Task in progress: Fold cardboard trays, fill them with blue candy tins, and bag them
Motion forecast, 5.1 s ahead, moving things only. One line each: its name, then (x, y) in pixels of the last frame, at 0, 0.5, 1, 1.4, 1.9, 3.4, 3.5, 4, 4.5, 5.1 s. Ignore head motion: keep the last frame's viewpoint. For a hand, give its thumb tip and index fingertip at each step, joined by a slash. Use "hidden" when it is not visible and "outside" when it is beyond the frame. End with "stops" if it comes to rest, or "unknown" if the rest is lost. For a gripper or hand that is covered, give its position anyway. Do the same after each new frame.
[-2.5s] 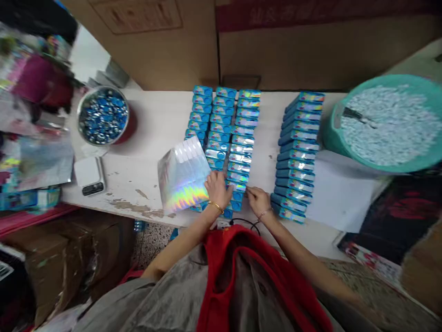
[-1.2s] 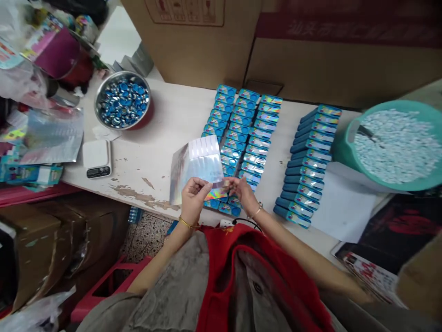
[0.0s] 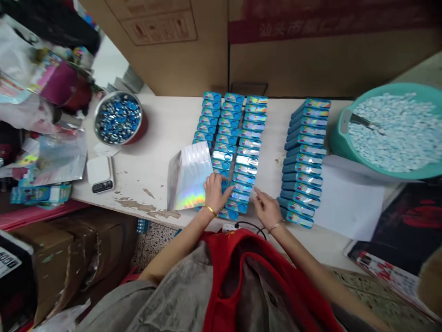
holographic sticker sheet: (190, 176) (191, 188) (195, 179) (187, 174) (198, 178) (198, 174) (195, 176) (198, 178) (197, 171) (197, 171)
holographic sticker strip: hidden hidden hidden (184, 181) (237, 205) hidden hidden hidden hidden hidden
holographic sticker strip: hidden hidden hidden hidden hidden hidden hidden hidden (205, 203) (234, 220)
left hand: (229, 183)/(223, 178) (174, 155)/(176, 159) (180, 157)/(184, 156) (176, 181)/(174, 184) (233, 207)/(226, 208) (182, 164)/(184, 160) (174, 156)/(176, 151) (179, 158)/(182, 158) (195, 207)/(191, 209) (226, 216)/(224, 219)
right hand: (253, 197)/(249, 189) (180, 155)/(180, 149) (184, 145)/(188, 149) (198, 153)/(194, 153) (258, 208)/(254, 210) (228, 178)/(225, 167) (203, 165)/(200, 155) (190, 159)/(187, 152) (230, 190)/(216, 194) (243, 224)/(243, 228)

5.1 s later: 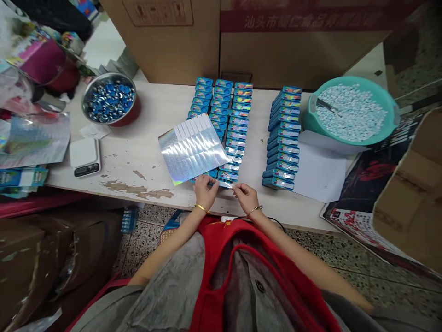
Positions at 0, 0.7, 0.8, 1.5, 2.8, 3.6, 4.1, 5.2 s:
row of blue candy tins: (237, 135) (237, 135) (237, 135) (229, 140) (241, 146) (246, 148) (247, 158) (260, 148)
left hand: (218, 183)/(216, 185) (219, 181)/(208, 174) (218, 182)/(209, 174) (219, 180)/(233, 164) (243, 158)/(235, 137) (246, 73)/(240, 65) (268, 87)/(271, 80) (185, 111)/(188, 115)
right hand: (234, 186)/(234, 192) (232, 190)/(227, 186) (228, 192)/(224, 194) (232, 107)/(238, 95) (228, 123)/(227, 115) (239, 102)/(241, 88) (253, 105)/(257, 100) (198, 111)/(197, 115)

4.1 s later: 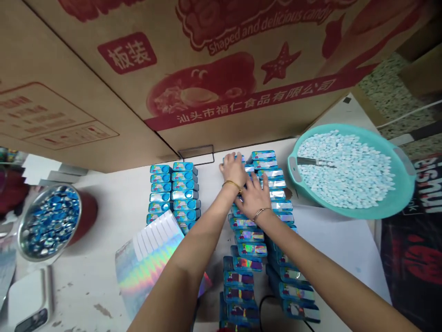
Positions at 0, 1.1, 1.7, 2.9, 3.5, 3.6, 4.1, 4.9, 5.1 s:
holographic sticker sheet: (153, 263) (170, 275) (168, 267) (172, 251) (172, 251) (172, 251) (176, 261) (177, 264) (180, 260)
row of blue candy tins: (247, 238) (257, 216) stops
holographic sticker strip: hidden hidden hidden hidden hidden hidden hidden (127, 245) (144, 229)
left hand: (244, 164)/(245, 154) (147, 234)/(153, 232) (146, 254)/(148, 253) (177, 165)/(176, 168) (182, 167)/(168, 158) (172, 170)/(167, 164) (149, 228)/(153, 223) (110, 253)/(109, 255) (126, 232)/(124, 236)
right hand: (233, 195)/(236, 182) (164, 229)/(166, 228) (166, 217)/(170, 216) (194, 167)/(194, 173) (197, 177)/(193, 172) (196, 179)/(195, 171) (160, 226)/(163, 228) (149, 229)/(152, 230) (145, 231)/(150, 232)

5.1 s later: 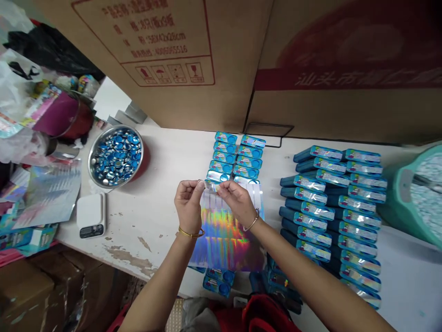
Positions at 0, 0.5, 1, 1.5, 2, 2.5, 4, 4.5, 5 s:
holographic sticker sheet: (227, 228) (227, 228) (227, 228) (227, 228) (220, 238) (216, 244) (223, 233) (221, 240) (208, 224)
holographic sticker strip: (212, 185) (258, 149) (255, 148) stops
holographic sticker strip: hidden hidden hidden hidden hidden (179, 217) (254, 158) stops
left hand: (204, 183)/(198, 186) (248, 146)/(246, 150) (248, 147)/(239, 140) (212, 164)/(211, 157) (191, 199)/(197, 197) (170, 215)/(165, 218) (210, 166)/(211, 165) (187, 203)/(191, 201) unknown
right hand: (222, 188)/(219, 190) (266, 147)/(269, 157) (263, 151)/(263, 151) (254, 165)/(250, 157) (199, 192)/(201, 196) (197, 200)/(194, 197) (248, 178)/(242, 169) (198, 205)/(195, 199) (201, 193)/(196, 195)

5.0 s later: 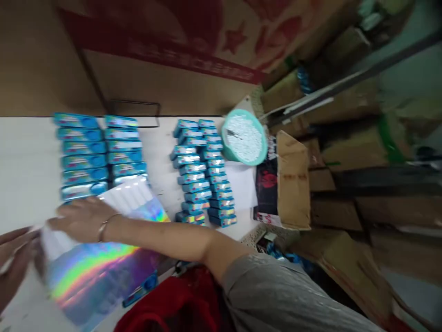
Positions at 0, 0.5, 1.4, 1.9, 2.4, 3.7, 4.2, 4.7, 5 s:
holographic sticker sheet: (107, 254) (127, 252) (130, 248) (130, 248) (130, 248) outside outside outside outside
holographic sticker strip: hidden (24, 255) (139, 160) (138, 163) (135, 164) hidden hidden hidden hidden
right hand: (68, 223)/(59, 231) (104, 201)/(92, 217) (151, 158)/(153, 168) (149, 162)/(149, 165) (158, 185)/(161, 171) unknown

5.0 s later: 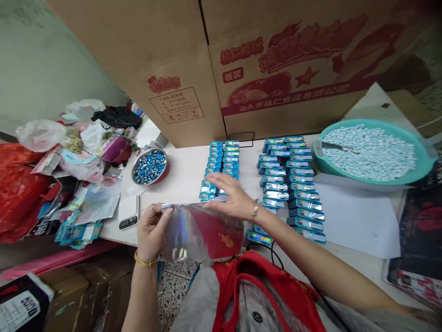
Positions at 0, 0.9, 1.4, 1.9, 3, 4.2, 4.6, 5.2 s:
holographic sticker sheet: (202, 232) (213, 222) (223, 209) (223, 207) (226, 196) (227, 198) (231, 198) (231, 191)
left hand: (171, 212)/(167, 212) (210, 206)/(207, 207) (231, 190)/(232, 192) (238, 188)/(240, 188) (231, 160)/(229, 161) (237, 181)/(237, 182) (238, 184)/(241, 183) (234, 160)/(229, 164)
right hand: (207, 206)/(207, 190) (223, 195)/(229, 199) (240, 184)/(242, 192) (240, 182)/(241, 188) (241, 159)/(243, 165) (242, 179)/(242, 186) (245, 177)/(246, 184) (246, 166)/(242, 171)

